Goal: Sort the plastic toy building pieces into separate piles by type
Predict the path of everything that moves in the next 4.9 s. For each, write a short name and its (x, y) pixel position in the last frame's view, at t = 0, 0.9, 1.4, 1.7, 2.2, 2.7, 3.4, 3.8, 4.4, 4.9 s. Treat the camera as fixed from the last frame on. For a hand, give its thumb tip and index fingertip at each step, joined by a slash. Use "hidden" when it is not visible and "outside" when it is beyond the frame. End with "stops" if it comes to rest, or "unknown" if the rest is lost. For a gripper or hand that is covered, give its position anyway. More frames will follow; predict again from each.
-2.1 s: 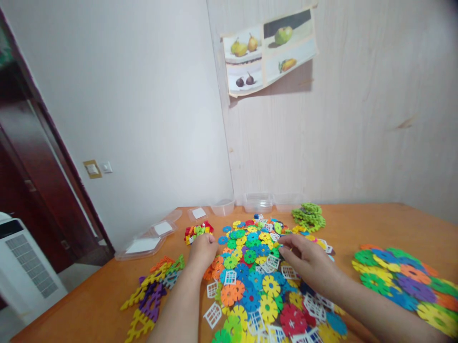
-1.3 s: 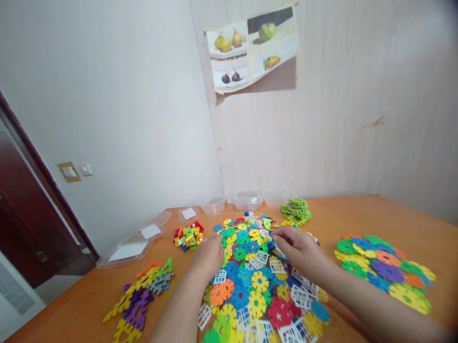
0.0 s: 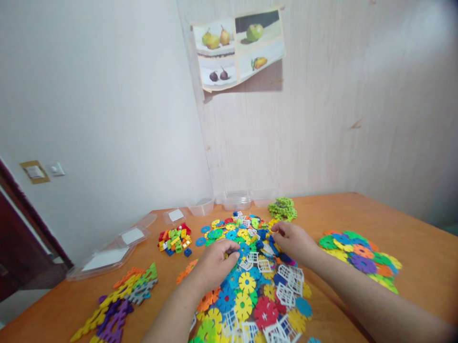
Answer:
small dark blue brick: hidden (259, 241) (241, 248) (187, 239) hidden hidden hidden hidden hidden hidden
light blue brick: hidden hidden hidden hidden hidden hidden (263, 242) (244, 254) (170, 234) (168, 241)
left hand: (238, 254)/(241, 252) (243, 257)/(247, 250) (239, 254)/(244, 246) (188, 243)/(190, 243) (176, 256)/(177, 255) unknown
right hand: (275, 235)/(272, 234) (264, 243)/(260, 238) (249, 250)/(248, 250) (261, 236)/(260, 239) (270, 226)/(268, 228) (281, 224)/(281, 226) (268, 246)/(270, 249) (251, 256)/(251, 259) (262, 240)/(260, 244) (264, 234)/(263, 238)

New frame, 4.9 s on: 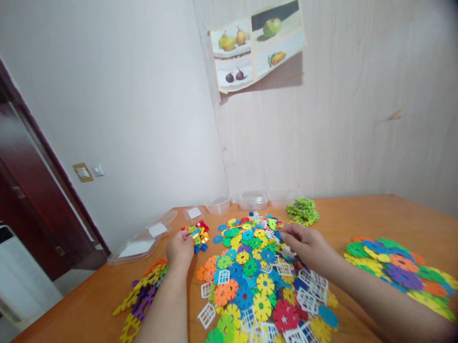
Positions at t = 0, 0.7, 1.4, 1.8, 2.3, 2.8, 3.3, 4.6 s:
flat yellow brick: hidden hidden (279, 245) (267, 250) (192, 229) (192, 230) hidden hidden
left hand: (190, 237)/(191, 234) (230, 233)/(232, 237) (257, 251)/(260, 242) (262, 255)/(265, 251) (190, 230)/(189, 230) (190, 231)/(189, 230) (195, 230)/(193, 227) (240, 237)/(242, 228)
right hand: (282, 235)/(281, 239) (308, 247)/(307, 246) (282, 250)/(285, 251) (269, 257)/(267, 251) (277, 249)/(274, 250) (281, 240)/(278, 242) (303, 234)/(302, 236) (269, 242)/(272, 251)

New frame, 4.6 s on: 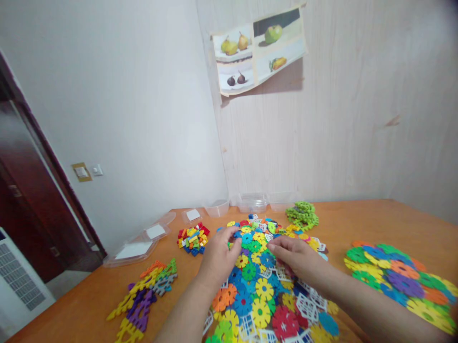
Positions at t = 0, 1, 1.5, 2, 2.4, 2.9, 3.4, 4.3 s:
small green brick: hidden hidden hidden hidden (264, 255) (197, 229) (190, 241) hidden
left hand: (239, 241)/(241, 231) (196, 246)/(196, 241) (197, 244)/(196, 242) (218, 234)/(218, 233) (263, 261)/(265, 257) (199, 232)/(199, 231) (188, 247)/(188, 249) (196, 237)/(197, 237)
right hand: (268, 245)/(272, 255) (288, 228)/(288, 235) (301, 242)/(299, 243) (298, 241)/(299, 246) (272, 260)/(272, 264) (276, 249)/(274, 251) (279, 245)/(277, 250) (305, 224)/(301, 224)

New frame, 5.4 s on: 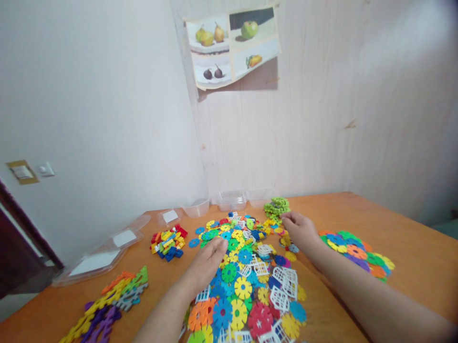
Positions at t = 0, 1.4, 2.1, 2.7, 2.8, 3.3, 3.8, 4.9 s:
small yellow brick: hidden hidden hidden hidden hidden hidden (272, 238) (241, 252)
left hand: (226, 243)/(227, 239) (218, 236)/(221, 241) (224, 239)/(226, 249) (227, 242)/(228, 250) (227, 242)/(228, 249) (227, 242)/(229, 249) (229, 245)/(229, 250) (244, 261)/(251, 246)
right hand: (285, 220)/(281, 221) (268, 241)/(270, 245) (276, 226)/(279, 234) (274, 235)/(276, 240) (273, 234)/(271, 233) (277, 236)/(272, 234) (276, 245)/(277, 240) (244, 252)/(244, 250)

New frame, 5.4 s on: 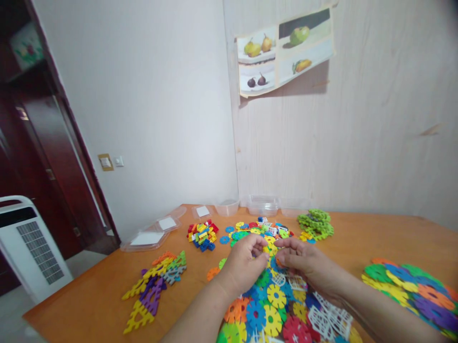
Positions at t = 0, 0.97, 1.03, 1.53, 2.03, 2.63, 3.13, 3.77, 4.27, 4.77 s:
small yellow brick: (266, 250) (191, 228) (191, 229) (191, 232) hidden hidden hidden hidden hidden hidden
tiny orange piece: hidden hidden hidden hidden hidden hidden (274, 251) (210, 222) hidden hidden
left hand: (266, 256)/(268, 249) (194, 234)/(191, 227) (194, 233)/(192, 226) (192, 233)/(191, 228) (193, 232)/(189, 229) (237, 228)/(238, 228) (279, 260)/(280, 256) (213, 221)/(212, 221) (187, 228)/(187, 229) (190, 233)/(191, 233)
right hand: (279, 256)/(277, 247) (289, 245)/(288, 239) (289, 245)/(288, 238) (290, 245)/(289, 237) (290, 244)/(289, 236) (284, 243)/(283, 238) (277, 249)/(276, 241) (322, 238)/(319, 240) (317, 238)/(313, 241) (316, 239)/(312, 241)

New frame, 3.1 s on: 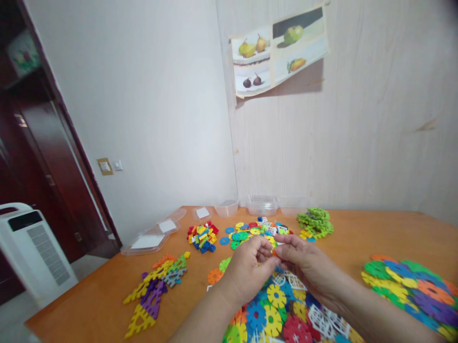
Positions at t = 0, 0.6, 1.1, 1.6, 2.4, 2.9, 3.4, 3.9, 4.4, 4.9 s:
tiny orange piece: (273, 252) (209, 223) hidden hidden (188, 253) hidden hidden hidden hidden hidden
left hand: (278, 260)/(279, 256) (212, 223)/(212, 223) (187, 230)/(187, 231) (191, 235)/(192, 235) (187, 259)/(182, 257) (187, 251)/(185, 247) (185, 243)/(187, 244) (184, 241)/(187, 238) (223, 219)/(218, 216) (258, 238)/(257, 240)
right hand: (276, 249)/(276, 241) (321, 236)/(319, 238) (316, 237)/(312, 240) (315, 237)/(311, 239) (315, 238)/(312, 240) (315, 238)/(311, 240) (313, 239)/(310, 240) (313, 238)/(310, 241) (313, 241)/(308, 241) (294, 252)/(289, 243)

